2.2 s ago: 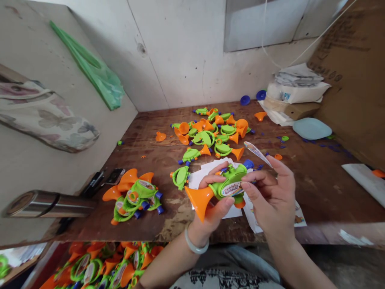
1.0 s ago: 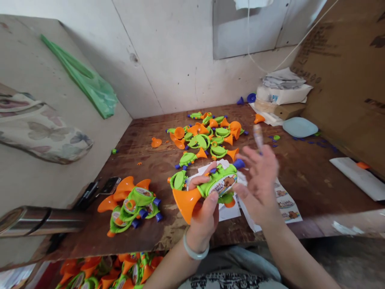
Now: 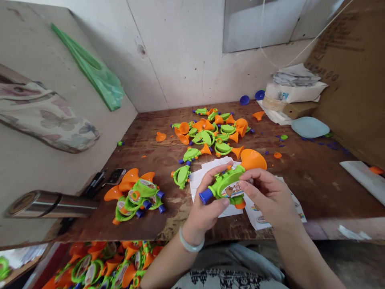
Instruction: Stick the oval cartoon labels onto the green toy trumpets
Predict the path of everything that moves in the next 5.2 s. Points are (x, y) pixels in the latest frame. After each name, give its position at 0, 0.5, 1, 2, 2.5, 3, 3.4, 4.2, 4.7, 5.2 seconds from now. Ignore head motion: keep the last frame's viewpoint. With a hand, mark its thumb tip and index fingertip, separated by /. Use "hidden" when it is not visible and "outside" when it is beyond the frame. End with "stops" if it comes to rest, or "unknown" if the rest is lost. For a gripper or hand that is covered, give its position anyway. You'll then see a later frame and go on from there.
green toy trumpet with orange bell: (229, 183) (230, 181) (226, 180) (113, 207) hidden hidden hidden hidden hidden hidden
bunch of labelled toy trumpets: (135, 196) (135, 196) (135, 196) (131, 199) outside hidden hidden hidden hidden hidden
sheet of oval cartoon labels: (274, 205) (274, 205) (274, 205) (274, 205) (274, 205) (274, 205) (277, 208) (271, 196) (231, 181) (218, 196)
oval cartoon label: (235, 189) (234, 188) (230, 185) (111, 206) hidden hidden hidden hidden hidden hidden
left hand: (233, 202)/(227, 168) (234, 199)/(229, 169) (230, 194)/(225, 170) (95, 210)/(109, 204) unknown
right hand: (239, 182)/(240, 182) (237, 181)/(238, 181) (234, 178)/(234, 174) (146, 194)/(150, 175) outside (268, 220)/(259, 216) (291, 220)/(265, 210) (278, 210)/(263, 210) (248, 193)/(245, 180) (238, 191)/(233, 184)

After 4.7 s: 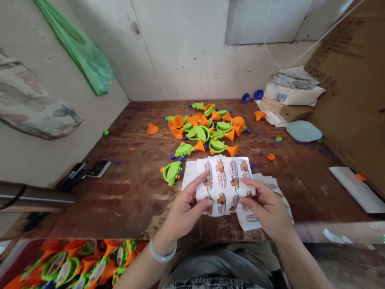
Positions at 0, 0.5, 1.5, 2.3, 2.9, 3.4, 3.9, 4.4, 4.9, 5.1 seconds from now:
green toy trumpet with orange bell: (185, 149) (185, 149) (185, 149) (188, 143) (196, 185) (196, 188) (199, 186) (196, 187) stops
sheet of oval cartoon labels: (225, 185) (215, 203) (200, 198) (203, 206) stops
oval cartoon label: hidden hidden hidden (226, 186) (210, 192) (206, 189) (207, 188) (204, 191) stops
oval cartoon label: hidden hidden hidden (256, 163) (222, 159) (224, 159) (224, 159) (231, 157) (230, 155) (243, 145)
left hand: (211, 197)/(209, 174) (211, 198)/(213, 202) (199, 182)/(203, 188) (190, 153)/(191, 144) (197, 197)/(187, 165) (207, 206)/(195, 170) (206, 202)/(197, 171) (200, 199)/(192, 173) (201, 201)/(191, 175) (200, 195)/(195, 169)
right hand: (240, 195)/(237, 181) (230, 193)/(225, 185) (221, 195)/(214, 191) (241, 196)/(263, 171) (212, 186)/(232, 161) (210, 188)/(233, 161) (212, 187)/(234, 162) (214, 182)/(238, 162) (215, 178)/(239, 158) (220, 173)/(246, 150)

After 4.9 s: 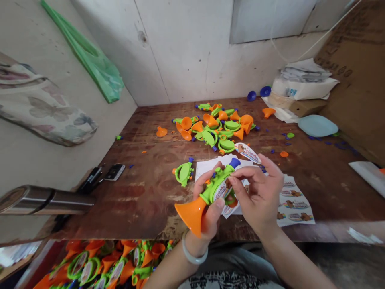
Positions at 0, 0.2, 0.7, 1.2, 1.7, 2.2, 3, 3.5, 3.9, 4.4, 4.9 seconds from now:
green toy trumpet with orange bell: (215, 187) (216, 188) (226, 177) (225, 180) (224, 179) (222, 183) (147, 183) (142, 180) stops
green toy trumpet body: (184, 173) (184, 173) (184, 173) (184, 173) (184, 173) (184, 173) (184, 173) (179, 175) (180, 173) (181, 172) (183, 148)
orange trumpet bell: (162, 132) (162, 132) (162, 132) (162, 132) (162, 132) (162, 132) (162, 132) (158, 131) (167, 133) (172, 150) (176, 155)
oval cartoon label: (248, 153) (261, 142) (238, 168) (234, 183) (230, 186) (227, 191) (148, 182) hidden hidden hidden (142, 181)
left hand: (221, 200)/(209, 174) (220, 193)/(212, 168) (232, 199)/(220, 173) (227, 201)/(216, 171) (223, 195)/(214, 172) (225, 201)/(218, 180) (148, 184)/(143, 178) (160, 132)/(154, 129) (171, 134)/(168, 133) (176, 148)/(172, 145) (180, 152)/(177, 148)
right hand: (233, 176)/(259, 155) (237, 171)/(264, 147) (227, 213)/(240, 182) (235, 182)/(242, 176) (233, 186)/(238, 179) (233, 180)/(235, 179) (217, 185)/(210, 173) (183, 180)/(179, 174) (187, 176)/(175, 172) (185, 178)/(179, 166) (183, 153)/(183, 143)

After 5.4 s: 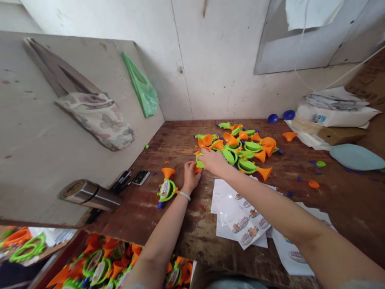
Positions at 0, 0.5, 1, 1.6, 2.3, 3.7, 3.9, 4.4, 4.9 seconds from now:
green toy trumpet body: (203, 161) (205, 161) (216, 168) (236, 187) (245, 200) (214, 188) stops
orange trumpet bell: (197, 168) (197, 168) (196, 167) (202, 180) (208, 188) (218, 172) stops
sheet of oval cartoon labels: (243, 218) (243, 218) (243, 218) (243, 218) (243, 218) (251, 195) (244, 204) (245, 200) (247, 203)
left hand: (200, 166)/(197, 163) (200, 169)/(198, 163) (199, 171)/(202, 163) (203, 187)/(213, 181) (208, 198)/(222, 189) (230, 200)/(222, 186) (242, 205)/(234, 194) (243, 205)/(236, 198) (236, 198)/(232, 194)
right hand: (203, 163)/(199, 160) (206, 169)/(205, 159) (216, 175)/(213, 164) (234, 195)/(232, 182) (251, 206)/(237, 206) (267, 192)/(269, 179) (266, 193)/(267, 183) (256, 206)/(255, 204) (255, 219)/(249, 218)

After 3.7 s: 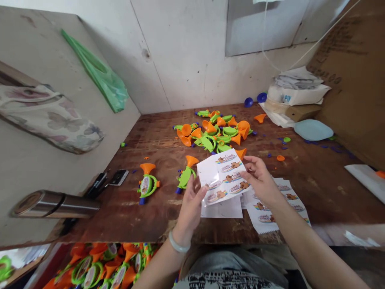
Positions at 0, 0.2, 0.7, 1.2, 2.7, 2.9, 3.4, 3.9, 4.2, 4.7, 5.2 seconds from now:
green toy trumpet body: (186, 177) (186, 177) (186, 177) (186, 177) (189, 174) (184, 174) (186, 170) (186, 179) (186, 187) (214, 187) (219, 185)
orange trumpet bell: (191, 161) (191, 161) (191, 161) (191, 161) (191, 161) (185, 160) (185, 156) (173, 167) (164, 177) (193, 195) (197, 200)
sheet of oval cartoon labels: (223, 177) (215, 186) (213, 183) (213, 185) (221, 205) stops
oval cartoon label: hidden hidden hidden hidden (222, 197) (222, 194) (209, 198) (223, 179) (230, 181) (224, 188) (225, 188)
oval cartoon label: hidden hidden hidden hidden (232, 174) (233, 167) (215, 167) (231, 164) (243, 158) (236, 165) (238, 163)
left hand: (205, 185)/(199, 174) (214, 188)/(210, 179) (213, 187)/(211, 182) (209, 182)/(208, 179) (195, 184)/(188, 167) (190, 183)/(182, 168) (194, 173)/(182, 166) unknown
right hand: (238, 172)/(241, 160) (236, 173)/(237, 164) (226, 186)/(225, 185) (224, 197)/(219, 198) (235, 197)/(246, 179) (236, 189)/(245, 172) (220, 187)/(224, 173) (230, 177)/(239, 170) (243, 172)/(251, 165) (232, 183)/(245, 171) (231, 186)/(249, 171)

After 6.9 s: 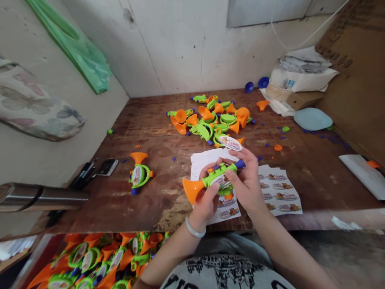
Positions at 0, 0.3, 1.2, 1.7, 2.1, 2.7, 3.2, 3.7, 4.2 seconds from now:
green toy trumpet body: (219, 178) (228, 166) (218, 174) (218, 175) (184, 176) (153, 190) stops
orange trumpet bell: (192, 190) (210, 149) (237, 150) (238, 148) (196, 146) (130, 193) stops
sheet of oval cartoon labels: (221, 204) (221, 204) (221, 204) (221, 204) (221, 204) (215, 203) (216, 213) (219, 212) (215, 212)
oval cartoon label: (230, 143) (244, 143) (224, 178) (222, 180) (190, 175) (153, 188) stops
left hand: (219, 183)/(215, 167) (235, 193)/(219, 165) (219, 191)/(208, 166) (216, 189)/(208, 171) (189, 186)/(186, 172) (207, 187)/(213, 176) (213, 181)/(215, 175) (222, 189)/(219, 180) (216, 177)/(211, 168)
right hand: (234, 165)/(248, 149) (230, 180)/(246, 162) (229, 174)/(235, 173) (227, 175)/(232, 175) (242, 163)/(250, 155) (229, 185)/(227, 176) (224, 187)/(224, 189) (226, 196)/(218, 197) (230, 200)/(231, 185)

